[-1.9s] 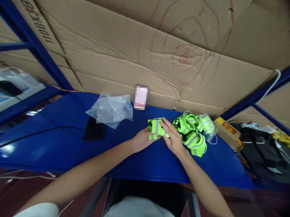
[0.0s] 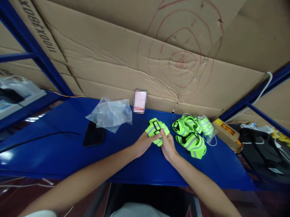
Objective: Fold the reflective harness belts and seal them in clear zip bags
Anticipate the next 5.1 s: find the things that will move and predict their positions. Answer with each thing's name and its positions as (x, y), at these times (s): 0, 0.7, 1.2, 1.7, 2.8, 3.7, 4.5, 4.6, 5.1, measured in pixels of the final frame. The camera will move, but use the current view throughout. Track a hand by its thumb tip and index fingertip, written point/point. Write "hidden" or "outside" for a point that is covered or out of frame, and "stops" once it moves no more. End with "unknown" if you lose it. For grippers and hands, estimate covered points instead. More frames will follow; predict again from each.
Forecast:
folded neon reflective harness belt: (157, 131) (153, 126) (151, 126) (153, 123) hidden (144, 118) (157, 135) (157, 135) (156, 132)
clear zip bag: (115, 112) (115, 112) (115, 112) (115, 112) (106, 92) (164, 121) (158, 115) stops
left hand: (161, 135)/(161, 127) (158, 129)/(157, 121) (156, 127)/(155, 122) (152, 128)/(150, 122) unknown
right hand: (163, 129)/(159, 126) (162, 129)/(156, 128) (178, 123)/(177, 122) (126, 125)/(124, 124) (125, 106)/(121, 100) (156, 130)/(160, 129) (167, 125)/(165, 123) stops

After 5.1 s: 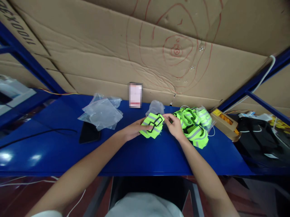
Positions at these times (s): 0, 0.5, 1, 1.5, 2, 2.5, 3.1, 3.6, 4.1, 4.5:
folded neon reflective harness belt: (153, 125) (153, 127) (152, 131) (150, 119) (151, 118) (149, 121) (149, 123) (151, 121) (150, 123) (148, 122)
clear zip bag: (156, 108) (156, 107) (157, 109) (156, 99) (151, 98) (146, 106) (141, 103) (138, 106) (142, 106) (142, 105)
left hand: (153, 128)/(155, 121) (156, 127)/(157, 123) (156, 131)/(156, 127) (152, 119)/(151, 115) (152, 119)/(150, 114) (153, 122)/(152, 115) (152, 121)/(153, 117) (154, 124)/(156, 116) (155, 127)/(156, 120) (152, 125)/(155, 120)
right hand: (164, 118)/(162, 117) (163, 119)/(160, 118) (159, 123)/(158, 123) (160, 122)/(159, 122) (156, 121)/(153, 119) (154, 124)/(154, 120) (155, 124)/(155, 123) (156, 122)/(158, 119) (154, 124)/(159, 123) (156, 122)/(157, 118)

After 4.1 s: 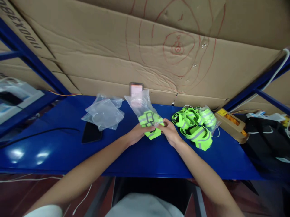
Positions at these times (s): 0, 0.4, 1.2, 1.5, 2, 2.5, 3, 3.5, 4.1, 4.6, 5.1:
folded neon reflective harness belt: (151, 124) (149, 122) (151, 125) (146, 117) (148, 117) (149, 122) (153, 128) (151, 137) (151, 136) (150, 135) (148, 138)
clear zip bag: (142, 107) (142, 106) (148, 111) (141, 111) (146, 116) (151, 122) (153, 124) (151, 135) (151, 133) (150, 133) (148, 135)
left hand: (155, 127)/(157, 121) (153, 125)/(155, 120) (154, 123)/(158, 122) (147, 115)/(152, 115) (157, 128)/(159, 128) (151, 125)/(155, 139) (148, 117)/(147, 110) (148, 119)/(152, 119) (148, 117)/(153, 119) (145, 115)/(152, 114) (148, 117)/(155, 118)
right hand: (154, 124)/(160, 124) (156, 123)/(158, 119) (161, 121)/(168, 129) (154, 128)/(157, 126) (155, 126)/(156, 119) (165, 123)/(170, 110) (169, 114)/(166, 119) (160, 119)/(161, 121) (165, 116)/(163, 119) (165, 116)/(163, 119) (163, 118)/(164, 120)

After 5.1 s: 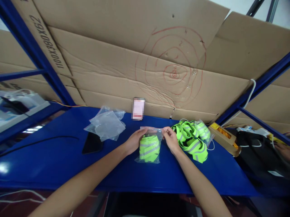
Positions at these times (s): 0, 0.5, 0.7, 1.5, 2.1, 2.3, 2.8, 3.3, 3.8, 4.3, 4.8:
folded neon reflective harness belt: (149, 148) (150, 149) (150, 150) (150, 153) (151, 155) (151, 155) (151, 156) (151, 156) (151, 157) (150, 159) (156, 141)
clear zip bag: (149, 145) (150, 147) (150, 147) (150, 150) (151, 152) (151, 152) (151, 153) (151, 153) (150, 155) (150, 157) (157, 138)
left hand: (149, 128)/(155, 129) (150, 130)/(155, 130) (150, 130)/(156, 131) (152, 133)/(156, 133) (153, 135)/(157, 135) (153, 136)/(157, 134) (151, 132)/(153, 134) (153, 134)/(154, 135) (154, 137)/(153, 137) (154, 137)/(153, 138) (157, 141)/(153, 127)
right hand: (163, 129)/(163, 132) (161, 131)/(162, 133) (161, 132)/(161, 133) (159, 135)/(159, 136) (159, 137)/(159, 137) (159, 137)/(159, 137) (160, 137)/(160, 137) (158, 137)/(158, 138) (156, 138)/(155, 139) (155, 138)/(154, 139) (173, 125)/(170, 123)

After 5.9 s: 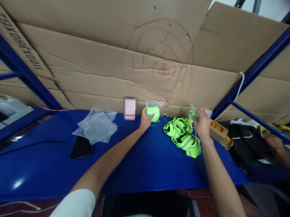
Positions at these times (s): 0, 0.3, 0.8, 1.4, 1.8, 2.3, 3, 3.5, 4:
zip bag packed with a neon belt: (198, 114) (165, 108) (164, 111) (165, 117) stops
loose neon reflective harness belt: (173, 128) (173, 128) (173, 128) (175, 130) (163, 135) (144, 136) (142, 137) (146, 135) (142, 138)
right hand: (193, 115)/(193, 110) (167, 120)/(160, 119) (167, 122)/(159, 120) (179, 128)/(179, 121) (180, 132)/(179, 129) (153, 141)/(152, 132) (153, 141)/(152, 137) (164, 131)/(166, 126) (166, 132)/(164, 124)

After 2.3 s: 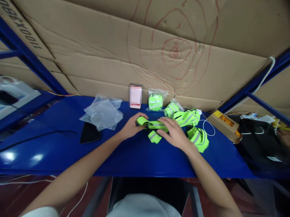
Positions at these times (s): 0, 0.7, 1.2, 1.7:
left hand: (147, 127)/(147, 120) (148, 125)/(148, 119) (140, 124)/(143, 121) (138, 122)/(140, 121)
right hand: (160, 132)/(159, 123) (160, 132)/(158, 129) (170, 123)/(172, 118) (173, 124)/(171, 116)

